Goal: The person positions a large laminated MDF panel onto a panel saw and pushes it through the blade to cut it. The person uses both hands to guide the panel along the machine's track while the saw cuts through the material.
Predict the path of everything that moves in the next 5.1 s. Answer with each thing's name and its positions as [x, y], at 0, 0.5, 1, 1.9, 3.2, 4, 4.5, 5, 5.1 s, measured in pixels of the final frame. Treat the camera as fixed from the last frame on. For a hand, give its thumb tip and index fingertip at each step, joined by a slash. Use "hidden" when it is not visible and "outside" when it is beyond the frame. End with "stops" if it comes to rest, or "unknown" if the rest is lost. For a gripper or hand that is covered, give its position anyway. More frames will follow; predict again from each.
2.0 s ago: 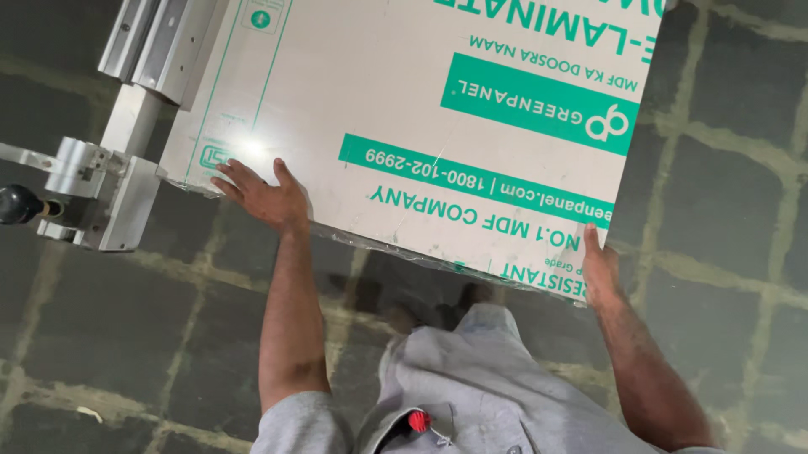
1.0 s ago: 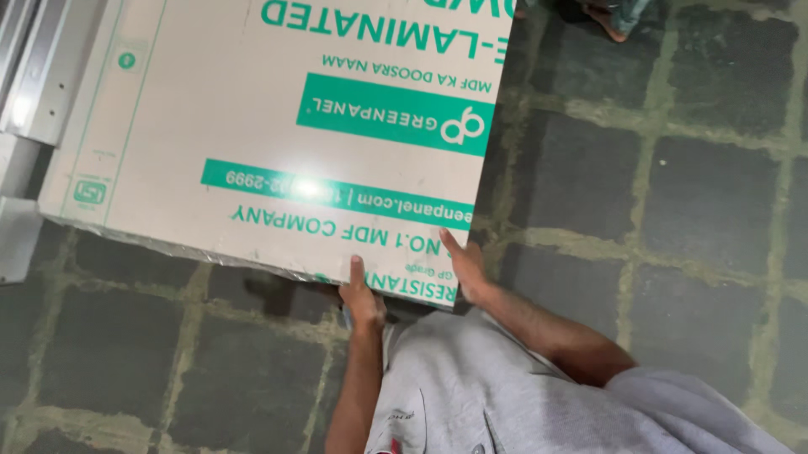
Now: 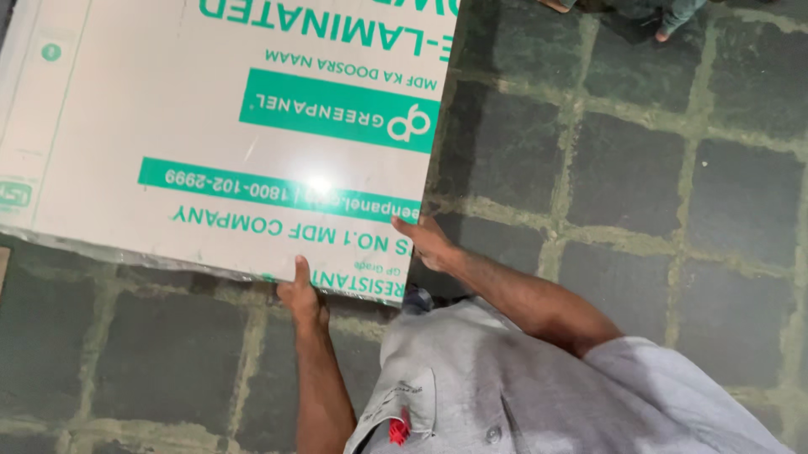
large white laminated MDF panel with green print: [221, 126] [212, 118] [221, 99] [261, 100] [238, 102] [231, 109] [224, 112] [218, 115] [219, 121]
left hand: [305, 260]/[304, 253] [214, 259]/[168, 266] [203, 197]/[167, 176] [175, 252]/[187, 196] [137, 226]/[107, 182] [149, 221]/[109, 181] [151, 216]/[121, 184] stops
right hand: [396, 222]/[390, 222] [406, 226]/[401, 226] [405, 236]/[415, 238] [432, 250]/[440, 271] [425, 247]/[439, 260] [423, 241]/[435, 250] [413, 228]/[421, 231] stops

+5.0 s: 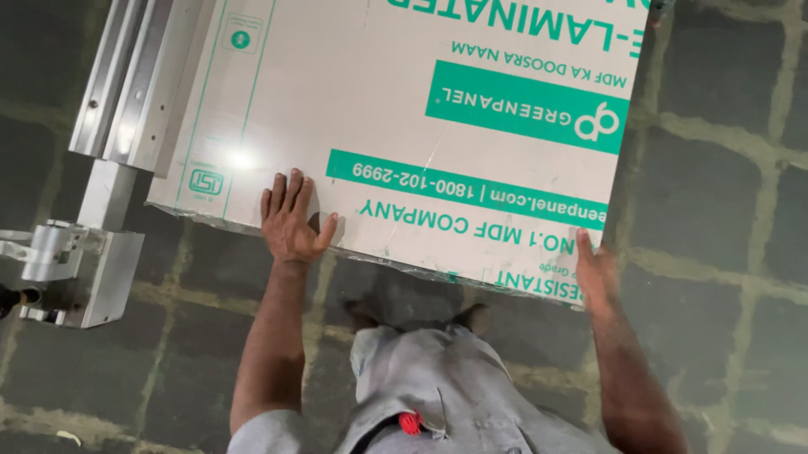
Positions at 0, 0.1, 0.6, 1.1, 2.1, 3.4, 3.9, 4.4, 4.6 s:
large white laminated MDF panel with green print: [400, 116] [401, 122] [398, 128] [399, 116] [408, 128] [409, 108] [406, 99] [415, 91] [410, 95]
left hand: [334, 214]/[309, 181] [335, 215]/[308, 181] [335, 213]/[307, 177] [412, 252]/[369, 260] [466, 250]/[456, 241] [368, 220]/[344, 187] [361, 235]/[341, 191] [351, 226]/[341, 192] [347, 222]/[337, 190]
right hand: [582, 235]/[578, 238] [583, 234]/[580, 235] [578, 235]/[568, 236] [558, 237]/[548, 244] [551, 227]/[539, 227] [584, 243]/[583, 247] [592, 255]/[591, 265] [595, 248]/[594, 264] [584, 253]/[589, 267]

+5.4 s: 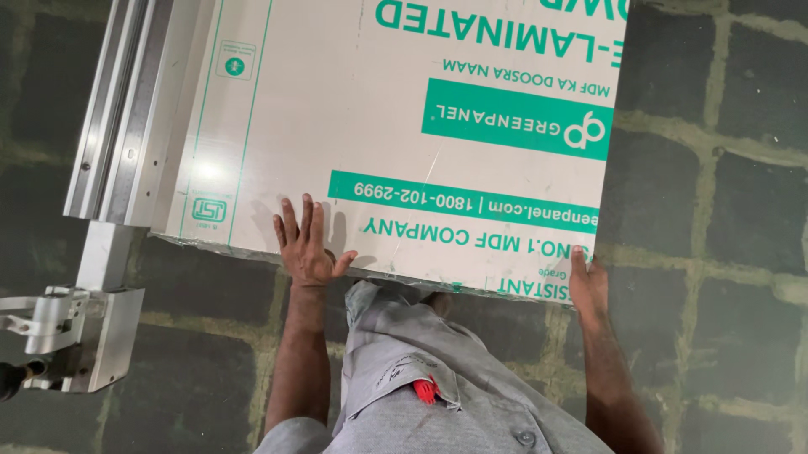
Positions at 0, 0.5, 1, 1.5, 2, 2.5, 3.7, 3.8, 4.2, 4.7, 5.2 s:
large white laminated MDF panel with green print: [398, 126] [397, 129] [396, 137] [394, 140] [409, 138] [413, 156] [405, 164] [403, 159] [403, 142] [396, 127] [405, 152]
left hand: [356, 249]/[316, 202] [354, 241]/[314, 199] [352, 235]/[321, 200] [354, 230]/[321, 193] [373, 255]/[322, 266] [503, 267]/[481, 253] [505, 269]/[479, 258] [505, 269]/[479, 259] [507, 268]/[486, 254] [402, 290]/[349, 287] [309, 266]/[252, 247]
right hand: [577, 249]/[576, 250] [572, 246]/[568, 245] [569, 235]/[564, 232] [566, 231]/[559, 233] [556, 233]/[549, 231] [549, 228]/[534, 225] [555, 239]/[542, 243] [558, 240]/[545, 245] [556, 237]/[543, 241] [564, 236]/[578, 219] [511, 246]/[540, 219]

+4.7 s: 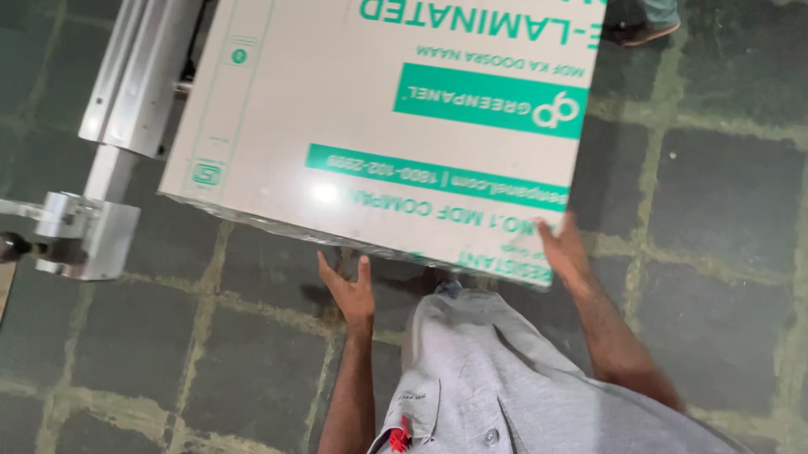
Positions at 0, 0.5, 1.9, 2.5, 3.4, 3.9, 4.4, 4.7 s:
large white laminated MDF panel with green print: [376, 111] [371, 126] [376, 99] [375, 99] [372, 113] [365, 109] [372, 130] [367, 101]
left hand: [365, 257]/[319, 252] [282, 227]/[234, 206] [252, 170]/[221, 160] [245, 167]/[211, 162] [249, 174]/[228, 174] [325, 203]/[301, 199] [492, 252]/[481, 245] [469, 208]/[467, 205]
right hand: [539, 221]/[560, 208] [476, 224]/[507, 199] [546, 239]/[557, 241] [537, 242]/[540, 239] [531, 226]/[533, 225] [511, 220]/[511, 218] [503, 226]/[496, 228] [483, 187]/[479, 194]

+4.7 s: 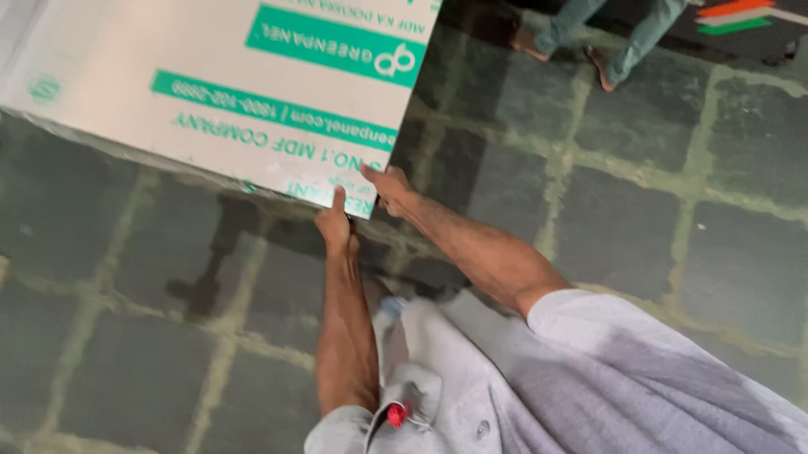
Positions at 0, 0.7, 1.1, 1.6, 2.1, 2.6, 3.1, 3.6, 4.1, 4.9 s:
large white laminated MDF panel with green print: [221, 61] [165, 87] [205, 89] [238, 87] [240, 90] [207, 89] [229, 74] [244, 70] [234, 82] [219, 88]
left hand: [344, 190]/[347, 188] [303, 233]/[292, 225] [337, 238]/[342, 239] [358, 250]/[362, 253] [223, 267]/[214, 261] [93, 203]/[47, 189] [108, 151]/[69, 142] [99, 155]/[68, 139] [95, 144]/[57, 142] [95, 138]/[55, 141]
right hand: [364, 169]/[365, 178] [323, 214]/[324, 218] [363, 219]/[362, 228] [384, 228]/[384, 239] [394, 225]/[398, 226] [386, 217]/[417, 207] [390, 220]/[406, 226] [405, 222]/[419, 239] [421, 233]/[427, 233] [399, 213]/[403, 220]

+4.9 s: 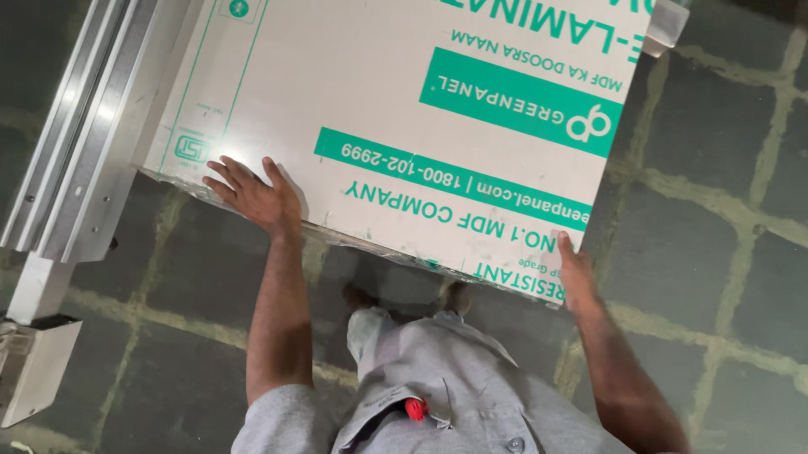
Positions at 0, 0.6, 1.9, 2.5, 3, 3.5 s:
large white laminated MDF panel with green print: [394, 103] [388, 104] [428, 138] [411, 154] [415, 135] [403, 109]
left hand: [268, 158]/[221, 158] [256, 156]/[210, 165] [511, 272]/[500, 265] [499, 286]/[480, 275] [516, 285]/[485, 271] [502, 288]/[487, 278]
right hand: [563, 238]/[552, 240] [558, 230]/[550, 237] [552, 234]/[537, 237] [538, 253]/[531, 256] [554, 250]/[545, 258] [544, 245]/[536, 248]

